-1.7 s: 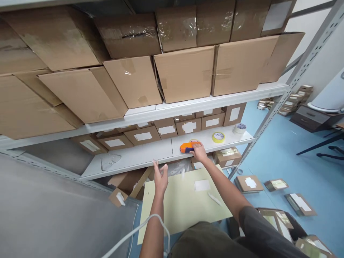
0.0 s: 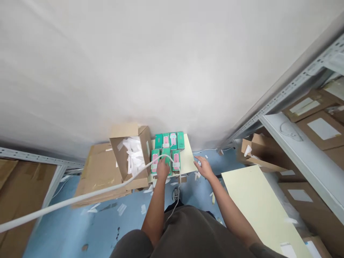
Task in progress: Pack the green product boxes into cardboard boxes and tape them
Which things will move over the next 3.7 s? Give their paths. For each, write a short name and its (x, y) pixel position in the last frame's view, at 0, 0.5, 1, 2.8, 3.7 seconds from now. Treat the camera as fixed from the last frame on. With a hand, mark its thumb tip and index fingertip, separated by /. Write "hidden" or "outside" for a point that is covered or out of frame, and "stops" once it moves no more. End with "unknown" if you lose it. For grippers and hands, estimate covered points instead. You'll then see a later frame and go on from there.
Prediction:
green product box: (166, 156) (168, 159) (171, 155) (265, 208) (270, 204)
left hand: (167, 164)/(166, 158) (168, 168)/(166, 162) (171, 163)/(169, 156) (261, 209)/(268, 207) (286, 203)/(281, 199)

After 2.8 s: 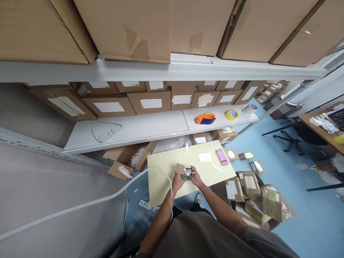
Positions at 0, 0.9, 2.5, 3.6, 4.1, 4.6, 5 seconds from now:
white tumbler cup: (188, 171) (184, 167) (203, 157) (205, 154) (204, 155) (202, 155) (198, 156)
left hand: (187, 178)/(185, 169) (182, 158)/(179, 157) (192, 169)/(181, 152) (214, 152)/(200, 139) (213, 150)/(195, 132) (210, 154)/(187, 133) (205, 151)/(185, 133)
right hand: (188, 178)/(189, 166) (184, 174)/(186, 169) (200, 149)/(206, 147) (207, 173)/(206, 142) (208, 169)/(205, 140) (203, 170)/(205, 141) (201, 169)/(201, 142)

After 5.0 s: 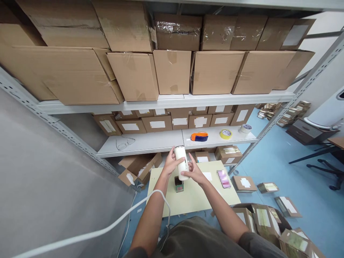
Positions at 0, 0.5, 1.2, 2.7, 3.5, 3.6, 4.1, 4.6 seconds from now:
green product box: (179, 185) (179, 185) (180, 183) (181, 184) (180, 183) (181, 182) (170, 178) (157, 174)
white tumbler cup: (182, 163) (180, 168) (178, 178) hidden hidden hidden hidden hidden
left hand: (185, 158)/(174, 145) (180, 166)/(179, 158) (179, 180)/(179, 172) (180, 185)/(179, 180) (179, 185)/(181, 182) (179, 185)/(181, 182) (168, 178)/(166, 173) (154, 176)/(152, 171)
right hand: (181, 173)/(188, 153) (181, 183)/(185, 160) (178, 188)/(180, 176) (182, 182)/(184, 178) (184, 181)/(183, 179) (184, 181)/(184, 179) (170, 177)/(171, 176) (157, 172)/(159, 170)

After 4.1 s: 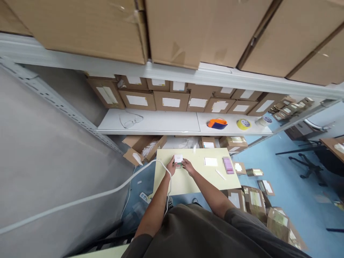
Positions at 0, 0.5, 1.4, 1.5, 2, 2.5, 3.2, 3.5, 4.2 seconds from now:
orange and blue tape dispenser: (217, 124) (217, 124) (217, 124) (217, 124) (212, 123) (210, 152) (208, 173) (210, 173) (213, 174)
green product box: (178, 161) (166, 156) stops
left hand: (178, 162)/(174, 156) (162, 159)/(160, 153) (205, 148)/(205, 144) (205, 150)/(205, 145) (192, 161)/(191, 157) (188, 165)/(189, 160) (192, 183)/(191, 177) (193, 193)/(191, 187) outside
right hand: (180, 161)/(180, 159) (167, 155)/(167, 153) (222, 137)/(221, 131) (222, 133)/(221, 126) (213, 127)/(212, 123) (212, 157)/(212, 152) (212, 177)/(210, 174) unknown

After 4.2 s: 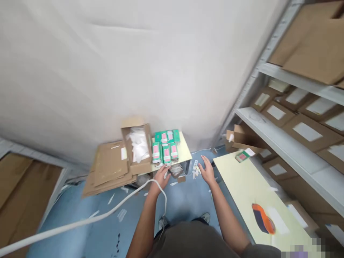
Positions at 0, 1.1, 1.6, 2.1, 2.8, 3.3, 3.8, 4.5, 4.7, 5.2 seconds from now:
flattened cardboard box: (111, 162) (111, 162) (105, 167) (95, 170) (104, 153) (191, 176) (224, 174) (248, 175) (253, 177) (248, 178)
left hand: (169, 174)/(171, 168) (80, 195)/(80, 189) (94, 173)/(93, 174) unknown
right hand: (200, 164)/(200, 157) (114, 170)/(112, 165) (117, 169)/(119, 167) (104, 171)/(112, 165) (118, 162)/(128, 157) (200, 204)/(208, 200) (233, 198)/(239, 197) (233, 191)/(243, 187) (243, 194)/(248, 189) (258, 200)/(256, 196)

